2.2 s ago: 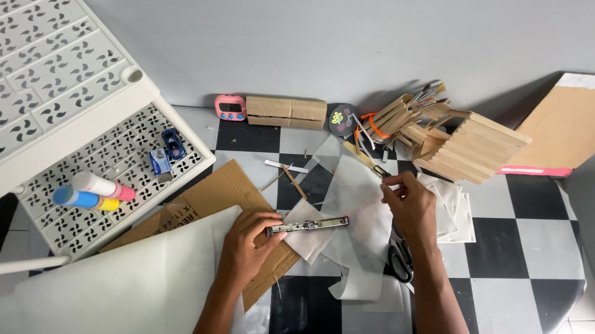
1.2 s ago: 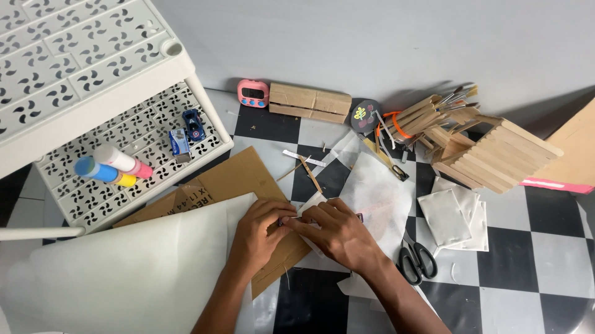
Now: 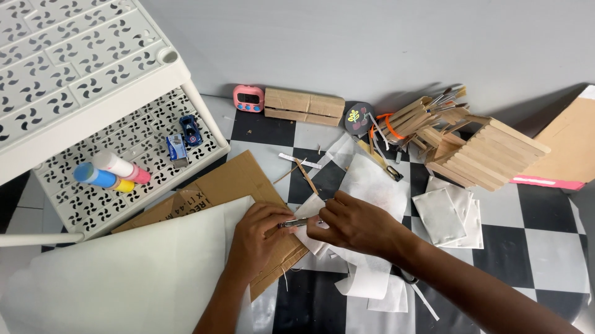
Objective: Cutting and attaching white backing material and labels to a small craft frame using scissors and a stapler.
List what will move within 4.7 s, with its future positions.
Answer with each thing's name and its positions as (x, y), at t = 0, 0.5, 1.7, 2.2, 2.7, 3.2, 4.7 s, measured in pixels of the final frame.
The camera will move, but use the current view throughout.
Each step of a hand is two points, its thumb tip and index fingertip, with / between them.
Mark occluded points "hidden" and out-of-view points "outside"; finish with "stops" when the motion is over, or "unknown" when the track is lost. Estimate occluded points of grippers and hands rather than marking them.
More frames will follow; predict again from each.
small purple stapler: (297, 223) (305, 221) (295, 223) (315, 217) (314, 222) (321, 218) (299, 223)
left hand: (296, 232)/(294, 220) (297, 231)/(294, 220) (296, 231)/(294, 220) (302, 228)/(311, 215) (305, 229)/(317, 216) (307, 229)/(318, 216) (307, 229)/(313, 199)
right hand: (330, 218)/(320, 222) (331, 225)/(332, 217) (323, 223)/(311, 220) (339, 225)/(329, 216) (320, 229)/(320, 224) (326, 233)/(325, 227) (309, 216)/(312, 226)

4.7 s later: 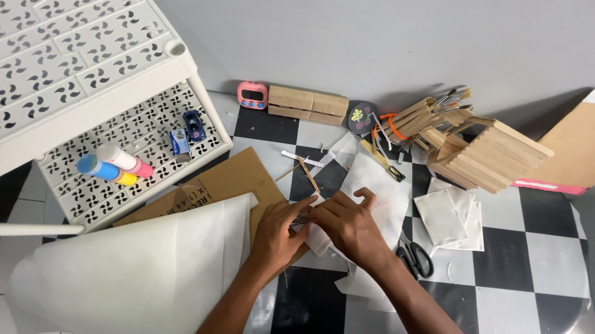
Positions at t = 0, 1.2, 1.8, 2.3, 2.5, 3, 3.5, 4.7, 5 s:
right hand: (312, 213)/(314, 223) (312, 217)/(310, 217) (312, 219)/(311, 217) (313, 219)/(311, 215) (312, 218)/(310, 214) (314, 218)/(309, 217) (314, 218)/(314, 219) (312, 219)/(311, 210) (309, 220)/(302, 220)

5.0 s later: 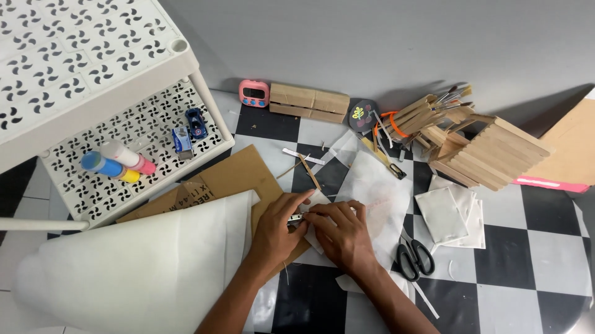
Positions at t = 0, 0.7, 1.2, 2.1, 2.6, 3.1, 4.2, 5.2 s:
small purple stapler: (299, 218) (324, 215) (305, 219) (348, 205) (369, 206) (380, 208) (381, 212) (340, 223)
small white-covered square frame: (316, 232) (316, 232) (316, 232) (316, 232) (331, 225) (336, 224) (347, 204) (335, 200)
left hand: (307, 225)/(315, 191) (308, 225)/(314, 199) (309, 228)/(315, 202) (302, 213)/(289, 175) (323, 227)/(315, 195) (321, 223)/(320, 193) (334, 228)/(333, 222) (326, 222)/(327, 211)
right hand: (311, 217)/(304, 217) (338, 220)/(338, 201) (319, 227)/(325, 194) (344, 213)/(351, 199) (362, 209)/(371, 200) (373, 215)/(385, 203) (362, 220)/(368, 212) (340, 235)/(338, 213)

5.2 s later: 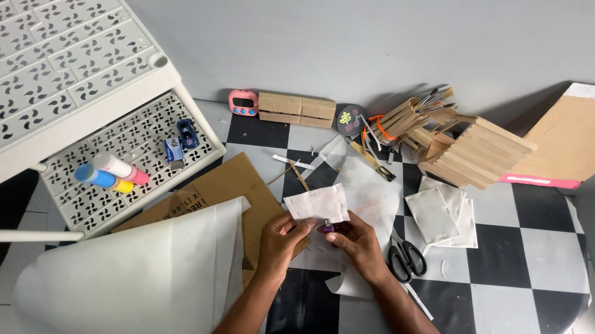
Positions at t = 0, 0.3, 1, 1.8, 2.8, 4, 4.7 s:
left hand: (312, 226)/(314, 215) (312, 227)/(315, 217) (310, 226)/(314, 216) (314, 228)/(317, 219) (316, 229)/(317, 224) (312, 227)/(315, 217) (328, 245)/(323, 222)
right hand: (327, 239)/(326, 217) (325, 239)/(324, 222) (324, 237)/(322, 225) (326, 240)/(325, 228) stops

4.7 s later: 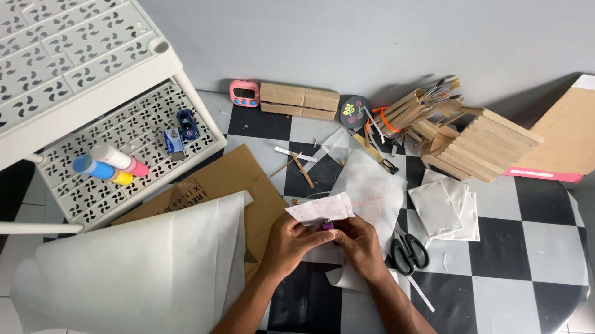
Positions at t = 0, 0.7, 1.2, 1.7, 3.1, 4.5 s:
small purple stapler: (327, 225) (326, 226) (327, 225) (330, 223) (362, 241) (349, 227)
small white-covered square frame: (320, 209) (316, 203) (311, 200) (302, 198) (318, 253) (308, 198)
left hand: (331, 240)/(326, 217) (315, 223)/(318, 213) (311, 219)/(312, 209) (311, 222)/(306, 208) (318, 241)/(312, 235) (309, 226)/(307, 212)
right hand: (328, 233)/(327, 225) (325, 237)/(326, 226) (327, 239)/(327, 222) (329, 234)/(329, 214) (344, 245)/(344, 237) (362, 225)/(338, 206)

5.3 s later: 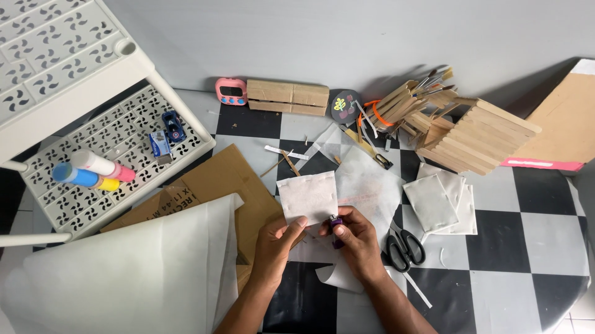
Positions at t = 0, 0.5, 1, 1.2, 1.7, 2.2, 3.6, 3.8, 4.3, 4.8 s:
small purple stapler: (336, 228) (337, 226) (337, 227) (338, 226) (359, 207) (361, 219) (385, 230) (389, 233) (381, 223) (345, 230)
small white-covered square frame: (308, 198) (307, 198) (308, 202) (308, 200) (305, 194) (305, 188) (361, 204) (365, 202) (317, 174) (262, 191)
white backing fabric offcut: (366, 198) (366, 198) (366, 198) (366, 198) (366, 198) (366, 198) (363, 224) (363, 227) (325, 203) (265, 227)
left hand: (302, 224)/(312, 221) (302, 225)/(310, 224) (302, 226)/(310, 229) (302, 224)/(311, 226) (300, 218)/(309, 213) (303, 215)/(310, 208) (344, 219)/(335, 208) (349, 213)/(336, 210) (304, 201)/(301, 193) (249, 220)/(242, 225)
right hand: (335, 228)/(330, 212) (337, 225)/(331, 212) (336, 223)/(333, 214) (337, 222)/(335, 213) (361, 206)/(355, 190) (351, 230)/(360, 204) (373, 231)/(386, 215) (373, 231)/(387, 216) (381, 231)/(386, 214) (333, 237)/(341, 221)

